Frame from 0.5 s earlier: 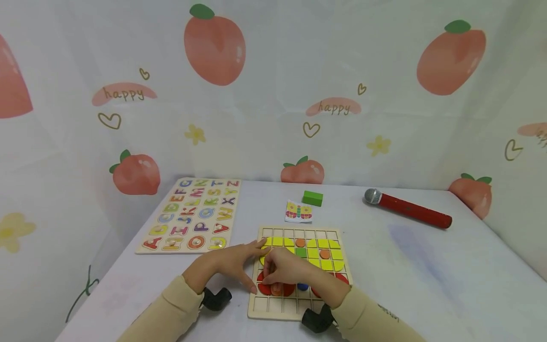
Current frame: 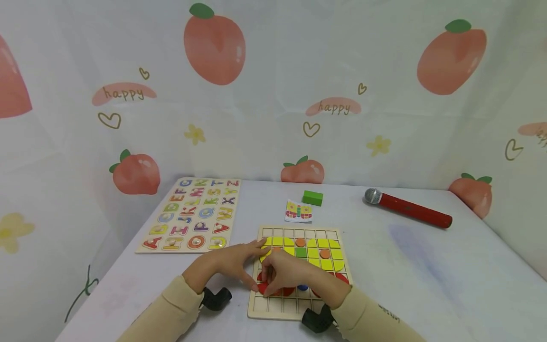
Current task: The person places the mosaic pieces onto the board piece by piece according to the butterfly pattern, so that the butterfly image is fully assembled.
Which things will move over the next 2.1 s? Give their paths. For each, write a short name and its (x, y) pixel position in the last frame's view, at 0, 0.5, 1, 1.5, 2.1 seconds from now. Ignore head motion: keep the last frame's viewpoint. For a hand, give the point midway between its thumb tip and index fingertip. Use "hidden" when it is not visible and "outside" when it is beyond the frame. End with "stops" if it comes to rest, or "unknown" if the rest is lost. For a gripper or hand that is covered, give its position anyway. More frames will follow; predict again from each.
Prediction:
right hand: (260, 292) (258, 291) (257, 292) (276, 278) unknown

